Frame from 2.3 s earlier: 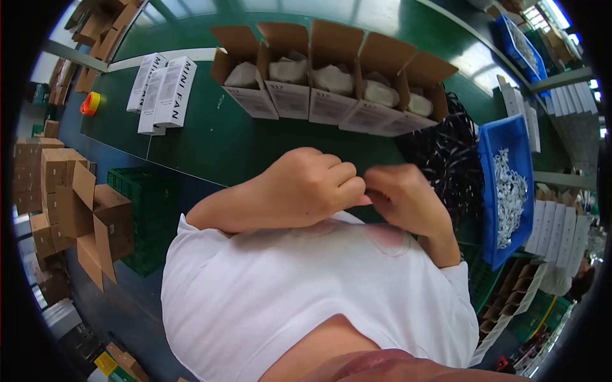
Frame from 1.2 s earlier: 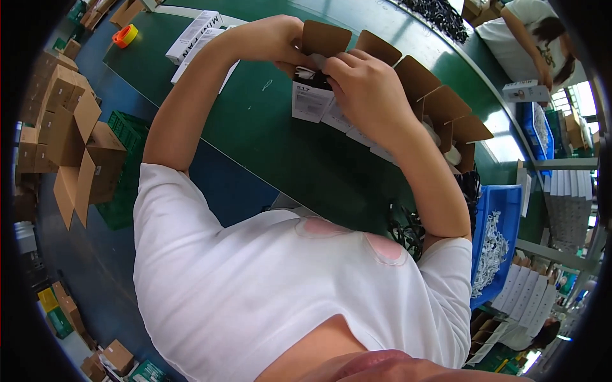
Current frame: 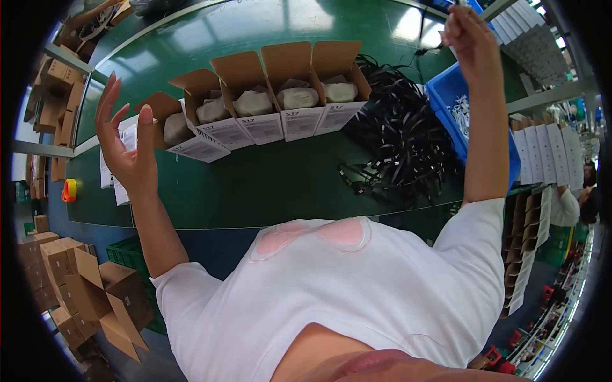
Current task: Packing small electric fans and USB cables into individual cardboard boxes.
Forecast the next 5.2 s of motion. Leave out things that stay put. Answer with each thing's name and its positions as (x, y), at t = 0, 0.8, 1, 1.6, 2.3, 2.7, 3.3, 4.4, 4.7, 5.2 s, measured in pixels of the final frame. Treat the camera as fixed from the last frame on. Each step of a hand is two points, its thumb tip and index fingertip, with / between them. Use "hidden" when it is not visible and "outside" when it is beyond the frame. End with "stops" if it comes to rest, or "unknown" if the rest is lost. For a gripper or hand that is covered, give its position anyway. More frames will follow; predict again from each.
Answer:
black lanyard: (426, 46) (438, 52) (443, 54) (399, 127) (397, 111) (394, 167) (355, 128) (321, 179) (330, 128) (295, 173)
coiled white USB cable: hidden hidden hidden hidden (397, 132) (397, 172) (356, 119) (326, 174) (327, 123) (282, 179)
left hand: (156, 105)/(127, 81) (511, 73)/(502, 77) (502, 29)/(495, 25) (422, 125)/(407, 126) (401, 109)/(401, 86) (385, 140)/(380, 132) (346, 149)/(339, 151) (313, 159)/(301, 166) (329, 149)/(330, 158) (298, 165)/(304, 163)

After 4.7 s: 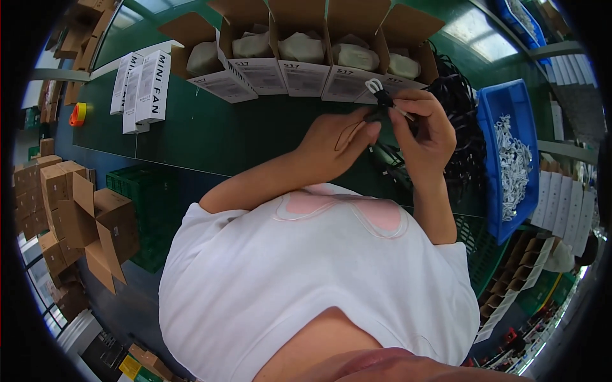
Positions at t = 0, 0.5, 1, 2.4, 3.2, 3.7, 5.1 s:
black lanyard: (382, 101) (333, 137) (236, 40) hidden hidden hidden hidden
coiled white USB cable: (382, 95) (317, 139) (226, 41) hidden hidden hidden hidden
black lanyard: hidden hidden hidden hidden (399, 139) (491, 91) hidden
left hand: (374, 123)/(371, 132) (337, 129)/(344, 129) (255, 20)/(266, 22) (252, 35)/(248, 27) (384, 140)/(383, 137) (360, 93)/(351, 112) (420, 127)/(398, 126)
right hand: (388, 120)/(402, 110) (346, 134)/(345, 132) (259, 44)/(252, 24) (269, 61)/(261, 54) (414, 144)/(412, 139) (569, 100)/(569, 85) (495, 144)/(495, 141)

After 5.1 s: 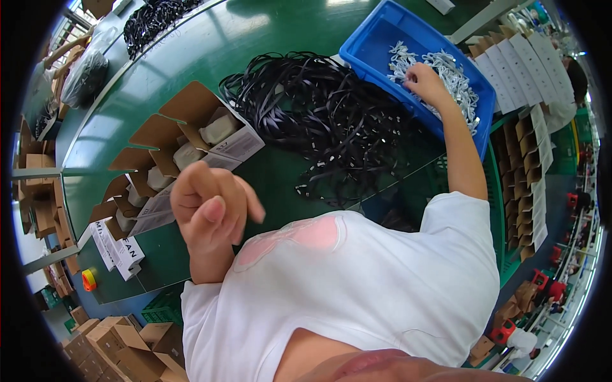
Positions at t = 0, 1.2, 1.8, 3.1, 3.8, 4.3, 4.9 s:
black lanyard: hidden (275, 204) (231, 228) (159, 178) hidden hidden hidden
coiled white USB cable: hidden (293, 189) (229, 236) (159, 184) hidden hidden hidden
left hand: (211, 205)/(208, 210) (256, 199)/(250, 204) (233, 214)/(232, 218) (152, 151)/(147, 146) (122, 174)/(119, 172) (124, 181)/(122, 185) (119, 197)/(103, 190)
right hand: (407, 77)/(406, 75) (285, 194)/(279, 197) (235, 235)/(221, 235) (166, 170)/(153, 168) (157, 213)/(150, 205) (161, 197)/(161, 192) (158, 204)/(156, 199)

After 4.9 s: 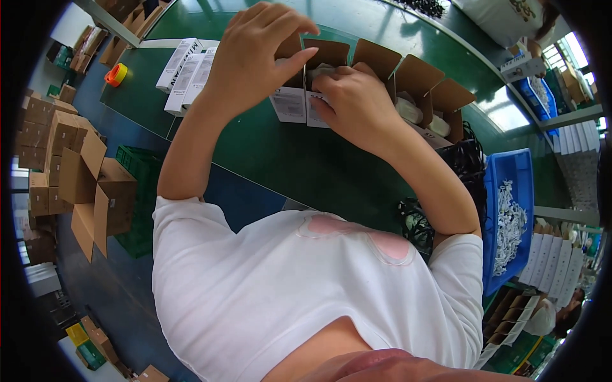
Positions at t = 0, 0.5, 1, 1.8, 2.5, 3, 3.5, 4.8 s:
black lanyard: hidden hidden hidden hidden (466, 128) (513, 123) (529, 114) (455, 176)
left hand: (312, 54)/(316, 33) (300, 82)/(301, 76) (318, 73)/(320, 75) (310, 92)/(317, 90) (308, 94)/(314, 89) (323, 89)/(342, 76) (511, 120)/(520, 74) (446, 181)/(456, 172)
right hand: (322, 100)/(324, 95) (320, 97)/(319, 89) (337, 103)/(337, 97) (465, 142)/(465, 139) (480, 130)/(477, 127) (525, 107)/(523, 98) unknown

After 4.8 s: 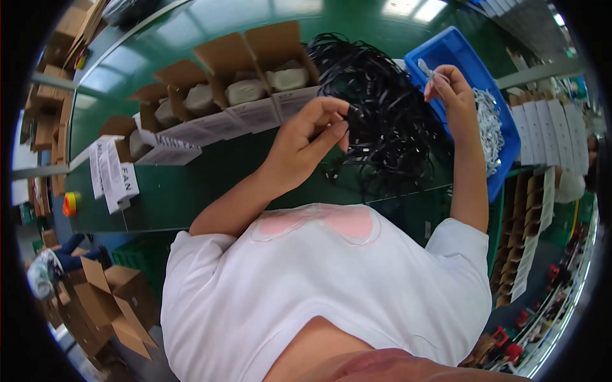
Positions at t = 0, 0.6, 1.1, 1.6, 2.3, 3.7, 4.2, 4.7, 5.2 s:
black lanyard: (350, 115) (345, 162) (318, 179) (271, 114) (247, 85) hidden hidden hidden hidden
coiled white USB cable: (431, 74) (344, 175) (323, 176) (267, 121) (257, 79) hidden hidden hidden hidden
left hand: (341, 128)/(351, 110) (334, 163)/(324, 162) (308, 176)/(287, 177) (225, 117)/(220, 101) (229, 79)/(223, 69) (237, 61)/(233, 64) (234, 75)/(228, 74) (307, 160)/(310, 149) (304, 129)/(296, 126)
right hand: (434, 80)/(432, 74) (343, 130)/(338, 119) (318, 166)/(303, 164) (286, 122)/(278, 99) (268, 86)/(256, 74) (262, 87)/(250, 84) (265, 94)/(253, 89) (344, 151)/(339, 138) (461, 79)/(451, 69)

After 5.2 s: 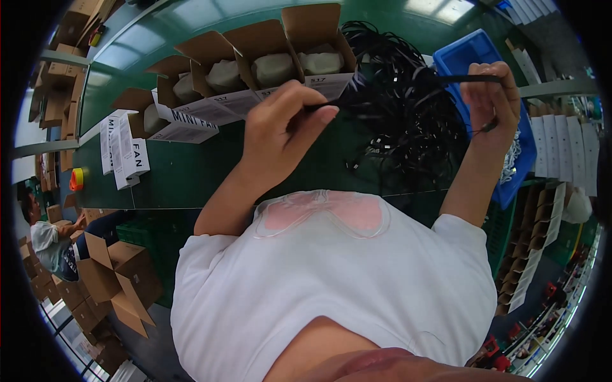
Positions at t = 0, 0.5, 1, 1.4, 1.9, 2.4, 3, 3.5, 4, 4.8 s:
black lanyard: (421, 82) (544, 41) (532, 80) (526, 35) hidden hidden hidden hidden hidden hidden
black lanyard: hidden hidden hidden hidden hidden hidden (384, 170) (527, 154) (583, 183) hidden
left hand: (333, 115)/(324, 111) (488, 1)/(471, 6) unknown
right hand: (490, 82)/(481, 71) (562, 76)/(554, 55) unknown

